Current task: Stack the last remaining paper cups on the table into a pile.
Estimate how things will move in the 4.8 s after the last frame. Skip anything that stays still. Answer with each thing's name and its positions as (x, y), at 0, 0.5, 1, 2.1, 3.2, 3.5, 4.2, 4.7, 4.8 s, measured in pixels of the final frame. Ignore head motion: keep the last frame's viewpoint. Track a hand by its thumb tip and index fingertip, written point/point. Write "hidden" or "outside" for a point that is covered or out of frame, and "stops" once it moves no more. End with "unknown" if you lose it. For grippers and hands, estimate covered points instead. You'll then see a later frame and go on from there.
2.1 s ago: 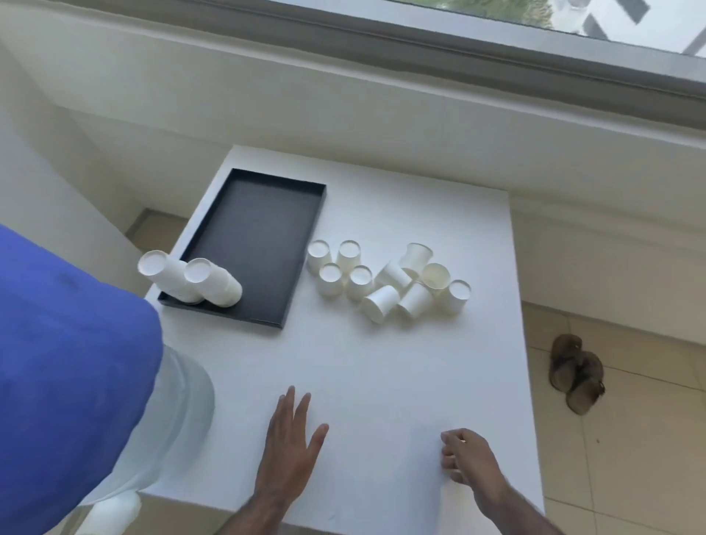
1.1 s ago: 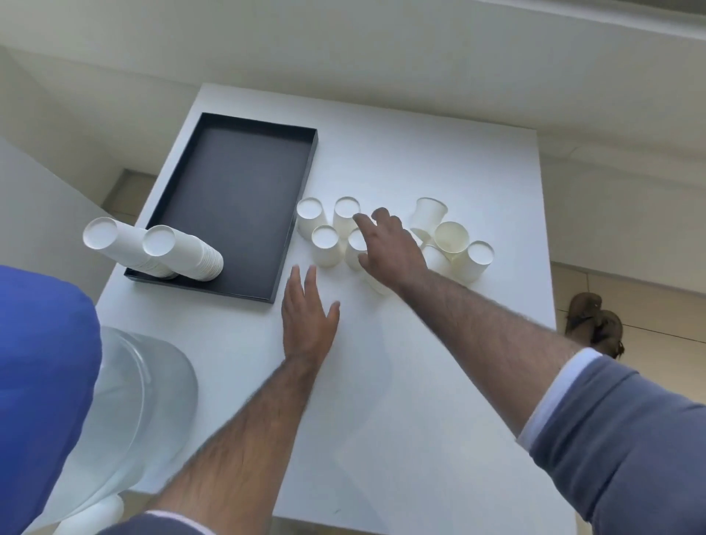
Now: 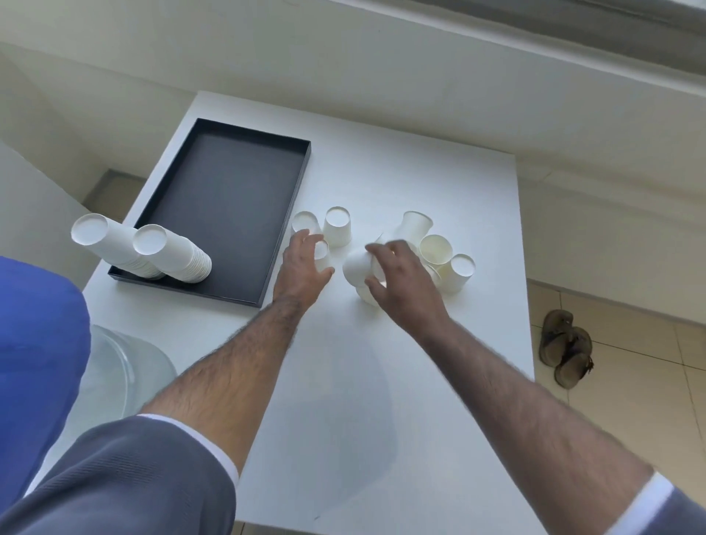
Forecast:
white paper cup: (359, 268) (309, 252) hidden hidden hidden hidden hidden hidden hidden
white paper cup: (304, 224) (304, 224) (304, 224) (301, 231) (359, 276) (372, 274) hidden hidden hidden
white paper cup: (338, 226) (338, 226) (338, 226) (338, 226) (338, 226) (338, 226) (329, 240) (365, 318) hidden
stack of white paper cups: hidden hidden (316, 279) (395, 323) (399, 251) (391, 269) (424, 289) (378, 319) (390, 335)
left hand: (329, 272)/(319, 239) (291, 290)/(278, 257) (286, 293)/(277, 278) (300, 230)/(286, 214) (349, 260)/(365, 273) (360, 246)/(378, 269) (332, 232)/(321, 215) (351, 299)/(364, 304) (366, 305)/(378, 315)
right hand: (372, 277)/(371, 249) (327, 250)/(313, 235) (326, 283)/(319, 261) (377, 329)/(407, 288) (395, 247)/(403, 235) (390, 248)/(400, 249) (422, 284)/(450, 266) (387, 311)/(404, 290) (387, 330)/(408, 306)

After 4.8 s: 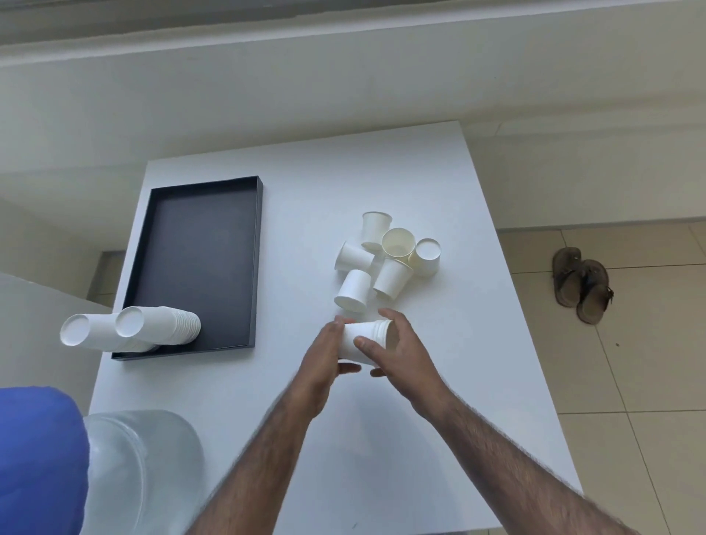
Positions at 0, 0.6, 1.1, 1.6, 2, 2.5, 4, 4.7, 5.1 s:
white paper cup: (353, 290) (356, 298) (347, 329) hidden hidden hidden hidden hidden hidden
white paper cup: (354, 258) (354, 258) (354, 258) (354, 258) (354, 258) (349, 300) hidden hidden hidden
white paper cup: (392, 278) (392, 278) (392, 278) (392, 278) (392, 278) (392, 278) (392, 278) (412, 297) (368, 367)
stack of white paper cups: (366, 341) (432, 365) (396, 343) (384, 370) (393, 342) (431, 346) (360, 395) (298, 381) (320, 348)
left hand: (338, 320)/(354, 324) (367, 312)/(342, 306) (343, 319)/(350, 316) (381, 368)/(387, 357) (355, 328)/(345, 349) (361, 311)/(335, 298) (384, 422)/(358, 349) (304, 374)/(281, 338) (323, 337)/(308, 319)
right hand: (358, 340)/(376, 309) (428, 362)/(447, 331) (386, 347)/(410, 314) (374, 361)/(388, 328) (384, 338)/(407, 297) (419, 343)/(441, 300) (361, 339)/(354, 332) (401, 320)/(422, 314) (370, 389)/(378, 360)

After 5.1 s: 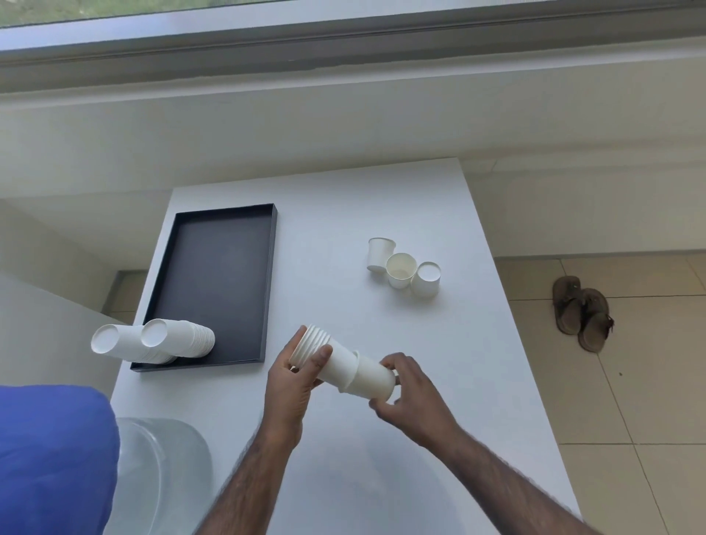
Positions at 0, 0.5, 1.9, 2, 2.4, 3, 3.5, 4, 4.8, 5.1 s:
white paper cup: (426, 279) (426, 279) (348, 349) hidden hidden hidden hidden hidden hidden hidden
white paper cup: (400, 270) (400, 270) (400, 270) (400, 270) (400, 270) (400, 270) (353, 277) (339, 344) hidden hidden
white paper cup: (379, 254) (379, 254) (379, 254) (379, 254) (379, 254) (379, 254) (379, 254) (379, 254) (379, 254) (353, 239)
stack of white paper cups: (327, 360) (327, 358) (331, 341) (327, 340) (308, 350) (299, 356) (292, 393) (265, 360) (292, 355) (275, 354)
left hand: (330, 349)/(316, 333) (332, 351)/(318, 339) (329, 340)/(322, 325) (324, 339)/(318, 324) (304, 352)/(297, 334) (297, 359)/(289, 337) (292, 399)/(279, 372) (265, 358)/(249, 341) (291, 357)/(274, 332) (280, 362)/(251, 331)
right hand: (373, 400)/(380, 372) (390, 311)/(403, 299) (368, 336)/(369, 330) (382, 313)/(392, 306) (398, 293)/(424, 263) (393, 284)/(417, 262) (348, 295)/(361, 271) (345, 370)/(348, 335) (343, 287)/(361, 284) (350, 245)/(383, 245)

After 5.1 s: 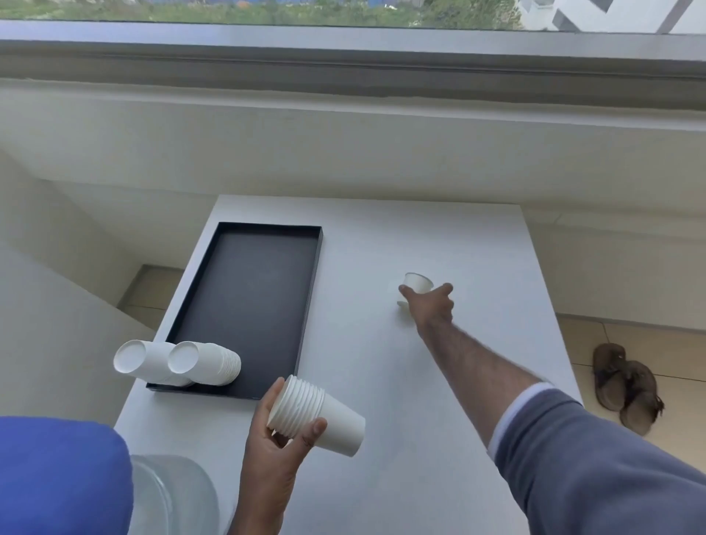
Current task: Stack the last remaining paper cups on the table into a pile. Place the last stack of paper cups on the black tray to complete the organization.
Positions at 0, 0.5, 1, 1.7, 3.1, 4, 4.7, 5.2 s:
white paper cup: (415, 288) (406, 317) outside hidden hidden hidden hidden hidden
stack of white paper cups: (317, 417) (311, 421) (355, 422) (379, 452) (255, 362) stops
left hand: (326, 433)/(290, 380) (312, 427)/(284, 389) (360, 435)/(321, 380) (337, 446)/(341, 421) (237, 375)/(260, 373) outside outside outside
right hand: (402, 288)/(436, 293) (400, 339)/(420, 300) (414, 486)/(415, 414) (398, 504)/(403, 445) (254, 370)/(243, 333) outside outside outside

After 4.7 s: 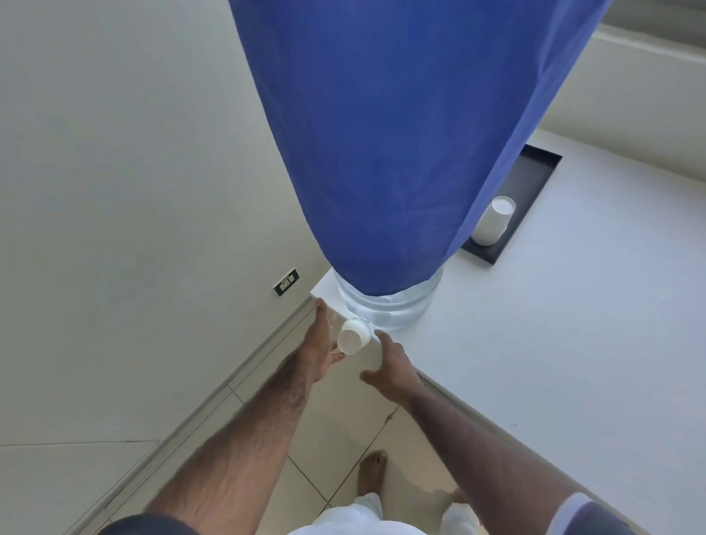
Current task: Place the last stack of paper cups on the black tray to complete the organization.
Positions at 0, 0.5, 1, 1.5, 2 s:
white paper cup: (354, 335) (348, 330) (424, 311) (523, 287) (544, 209)
left hand: (319, 298)/(336, 311) (318, 297)/(348, 328) (379, 323)/(404, 350) (520, 249)/(541, 271) (506, 301)/(485, 281)
right hand: (366, 374)/(373, 331) (353, 351)/(340, 328) (408, 381)/(409, 354) (534, 296)/(541, 269) (556, 210)/(567, 194)

